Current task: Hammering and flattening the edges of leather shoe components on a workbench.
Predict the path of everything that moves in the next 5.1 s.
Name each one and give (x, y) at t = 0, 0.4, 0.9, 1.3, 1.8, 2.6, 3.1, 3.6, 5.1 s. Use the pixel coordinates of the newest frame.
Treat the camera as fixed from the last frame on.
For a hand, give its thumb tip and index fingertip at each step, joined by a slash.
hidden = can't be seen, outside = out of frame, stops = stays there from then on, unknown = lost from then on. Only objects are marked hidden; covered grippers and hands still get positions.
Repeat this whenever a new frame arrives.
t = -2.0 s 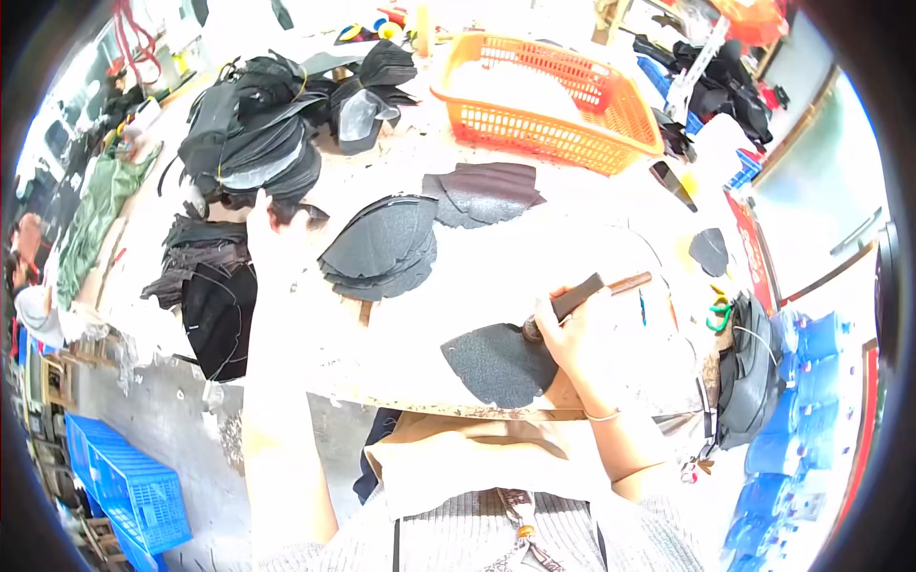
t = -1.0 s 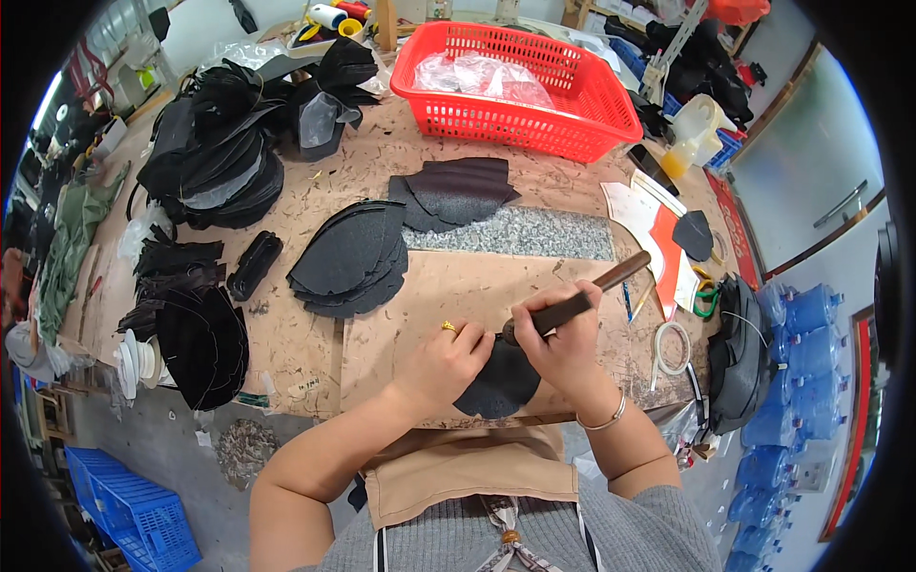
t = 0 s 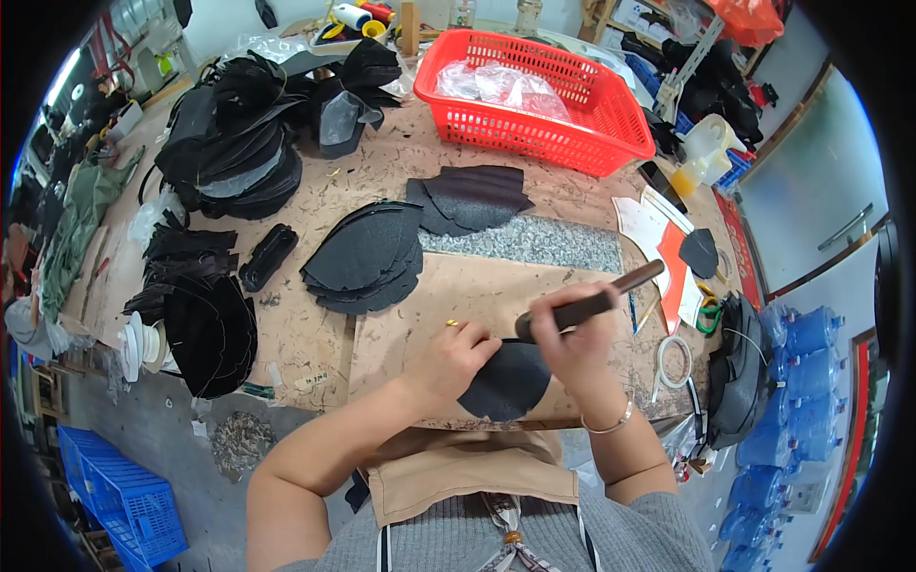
hammer with wooden handle: (584, 305) (596, 307) (609, 308) (600, 312) (585, 310) (584, 312) (581, 316) (571, 317) (572, 333)
black leather shoe piece: (501, 378) (514, 366) (515, 367) (522, 373) (523, 373) (528, 376) (526, 378) stops
left hand: (480, 359)/(494, 344) (496, 341)/(512, 332) (496, 343)/(512, 334) (500, 352)/(511, 343) (493, 355)/(507, 342) (492, 368)/(505, 355) (484, 373)/(501, 356) (486, 375)/(501, 361) (477, 395)/(485, 374)
right hand: (534, 308)/(548, 308) (548, 310)/(565, 310) (548, 299)/(564, 303) (547, 312)/(563, 315) (538, 315)/(554, 318) (539, 319)/(553, 321) (529, 326)/(543, 329) (520, 333)/(534, 335) (515, 340)/(529, 341)

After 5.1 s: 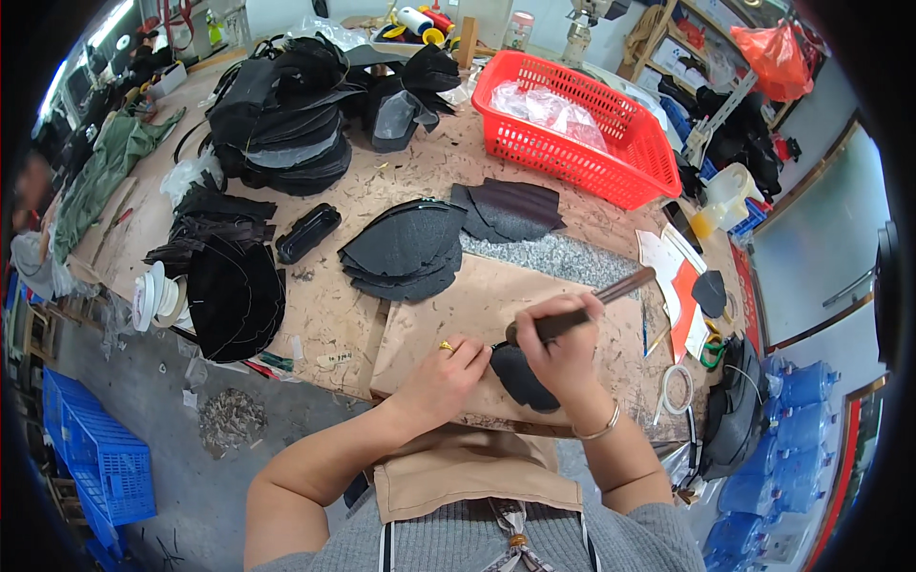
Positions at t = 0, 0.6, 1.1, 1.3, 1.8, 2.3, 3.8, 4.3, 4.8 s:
hammer with wooden handle: (572, 315) (578, 329) (639, 332) (648, 380) (643, 387) (664, 427) (691, 480) stops
black leather shoe piece: (525, 375) (525, 373) (541, 364) (542, 368) (411, 246) (437, 298) hidden hidden hidden
black leather shoe piece: hidden hidden hidden hidden hidden hidden (613, 338) (590, 494) (592, 498)
stack of black leather pieces: (404, 250) (404, 250) (404, 250) (404, 250) (404, 250) (445, 311) (546, 383) stops
left hand: (473, 372)/(485, 352) (506, 432)/(523, 414) (519, 422)/(535, 397) (523, 425)/(537, 404) (398, 281)/(407, 269) (459, 286)/(436, 256) (634, 316)/(639, 304) (616, 471)/(631, 456) (620, 467)/(626, 464)
right hand: (518, 316)/(531, 317) (511, 324)/(524, 324) (613, 315)/(620, 320) (618, 365)/(624, 368) (624, 373)/(632, 372) (644, 414)/(649, 413) (672, 473)/(683, 470) (671, 474)/(676, 476) (669, 471)/(673, 470)

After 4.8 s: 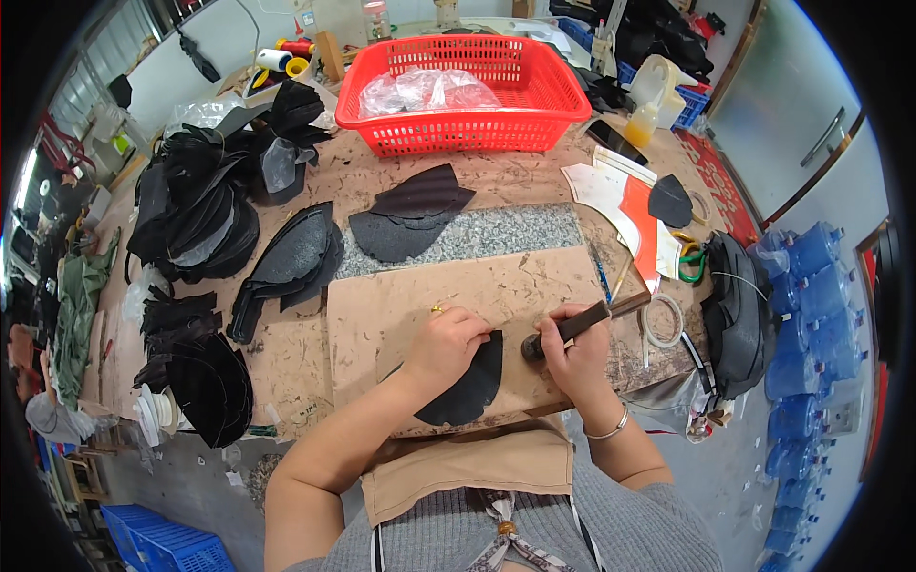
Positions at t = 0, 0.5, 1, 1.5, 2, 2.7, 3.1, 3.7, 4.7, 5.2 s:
hammer with wooden handle: (587, 320) (582, 316) (558, 298) (558, 300) (613, 298) (584, 285) (575, 280) (568, 284) (569, 273) (554, 278)
black leather shoe piece: (459, 382) (463, 386) (467, 387) (467, 388) (499, 365) stops
left hand: (483, 338)/(488, 332) (483, 353)/(488, 344) (485, 356)/(489, 346) (470, 350)/(488, 337) (511, 328)/(521, 325) (503, 331)/(516, 322) (495, 332)/(510, 324) (487, 330)/(498, 321) (477, 341)/(493, 325) (474, 334)/(487, 319)
right hand: (543, 324)/(552, 322) (539, 322)/(549, 319) (514, 313)/(524, 311) (513, 318)/(523, 316) (558, 294)/(581, 292) (538, 299)/(554, 292) (531, 300)/(547, 291) (521, 300)/(537, 290) (516, 291)/(533, 283) (507, 297)/(523, 287)

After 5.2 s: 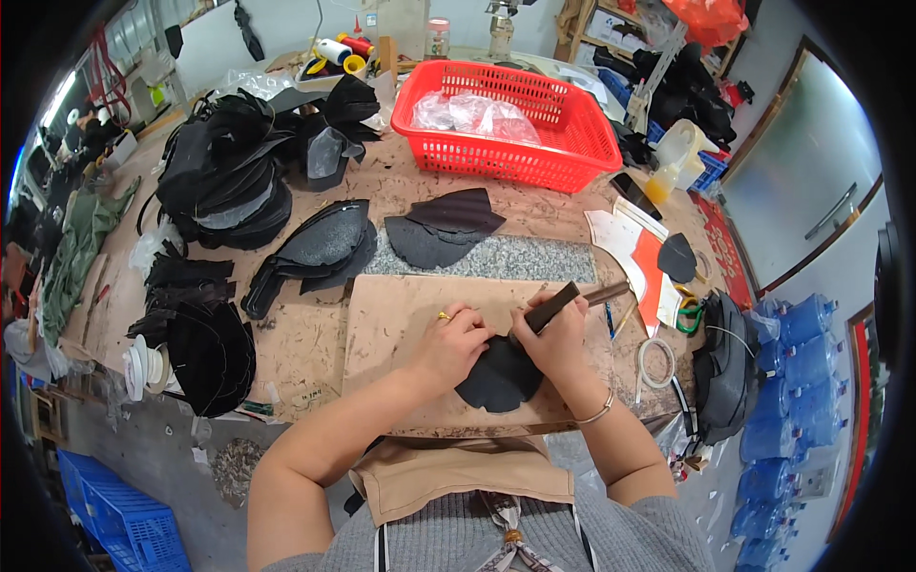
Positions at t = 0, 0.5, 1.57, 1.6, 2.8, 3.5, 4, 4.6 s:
hammer with wooden handle: (561, 302) (554, 298) (542, 300) (543, 300) (562, 299) (556, 298) (555, 302) (537, 298)
left hand: (477, 344)/(492, 331) (479, 356)/(491, 344) (465, 354)/(479, 341) (464, 354)/(477, 341) (478, 351)/(492, 344) (471, 353)/(484, 345) (472, 359)/(481, 349) (466, 361)/(476, 351)
right hand: (515, 313)/(531, 306) (513, 311)/(530, 308) (504, 313)/(520, 305) (501, 317)/(517, 308) (518, 314)/(535, 307) (516, 307)/(530, 302) (502, 313)/(522, 304) (497, 316)/(512, 310)

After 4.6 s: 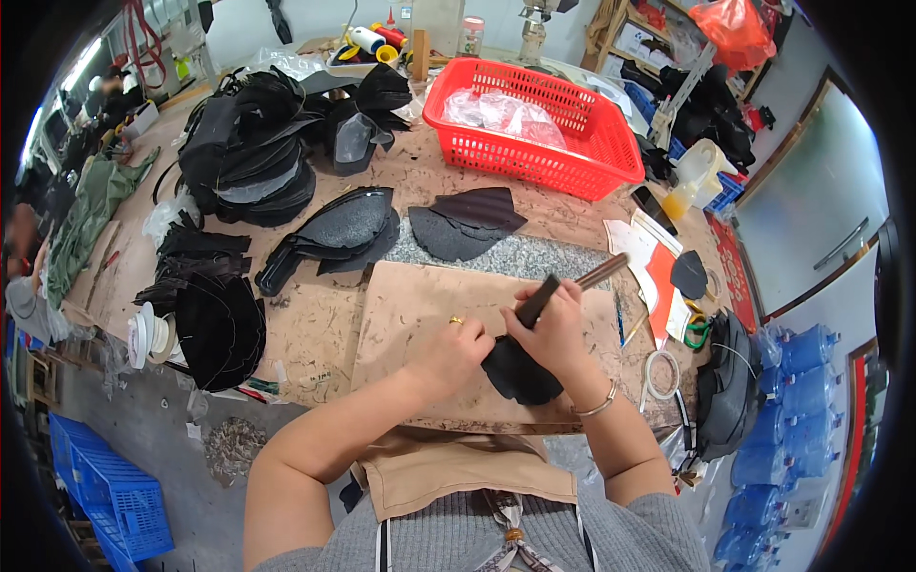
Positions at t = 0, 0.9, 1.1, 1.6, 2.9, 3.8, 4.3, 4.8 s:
hammer with wooden handle: (551, 296) (545, 306) (558, 307) (539, 304) (633, 353) (612, 382) stops
black leather shoe piece: (520, 369) (526, 368) (524, 369) (528, 367) (508, 375) (366, 248) (366, 229) (355, 235)
left hand: (474, 354)/(485, 345) (478, 358)/(480, 350) (475, 361)/(477, 347) (481, 388)/(483, 361) (502, 393)/(509, 382) (353, 278)/(332, 251) (362, 254)/(356, 229) (494, 229)/(468, 207)
right hand: (510, 310)/(526, 305) (500, 317)/(515, 308) (500, 318)/(516, 311) (494, 319)/(509, 313) (600, 339)/(621, 336) (576, 376)/(601, 364) (584, 378)/(606, 367) (587, 375)/(610, 364)

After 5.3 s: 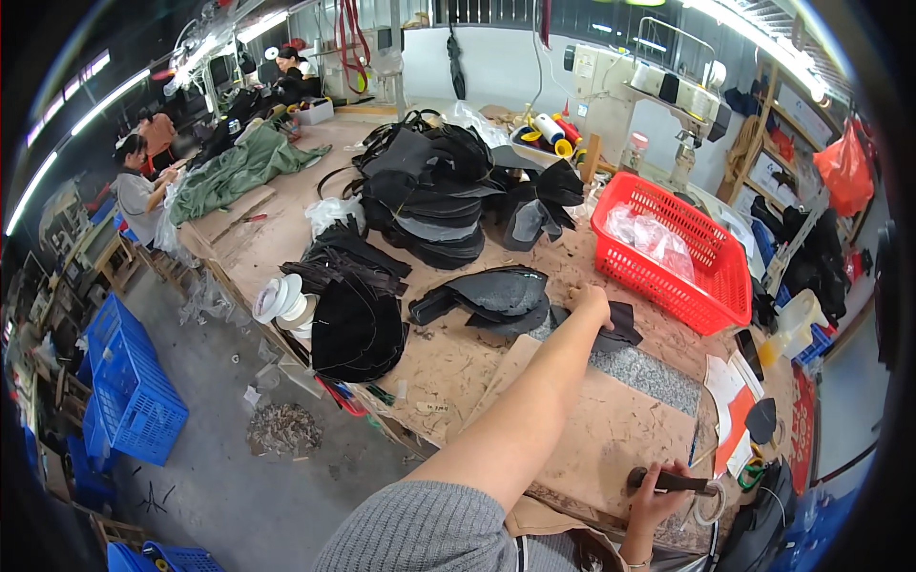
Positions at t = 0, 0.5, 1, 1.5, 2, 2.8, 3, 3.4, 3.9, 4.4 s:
hammer with wooden handle: (670, 482) (671, 483) (669, 486) (674, 480) (679, 477) (687, 455) (677, 450) (671, 447) (671, 444) (688, 456)
black leather shoe piece: (617, 317) (634, 294) (581, 454) (579, 474) (583, 477) (577, 477) (579, 478) (578, 479) (579, 478) (600, 469)
left hand: (611, 327)/(589, 295) (623, 301)/(627, 287) (597, 451)/(610, 430) (610, 449)/(619, 445) (604, 461)/(616, 453) (605, 462)/(615, 453) (605, 455)/(612, 450) (596, 457)/(609, 452) (592, 455)/(605, 452) (610, 446)/(624, 444)
right hand: (655, 467)/(679, 461) (655, 468)/(677, 463) (651, 473)/(670, 467) (644, 468)/(665, 463) (648, 467)/(668, 462) (655, 439)/(669, 439) (642, 439)/(657, 439) (636, 436)/(649, 436) (635, 436)/(645, 438) (652, 446)/(670, 446)

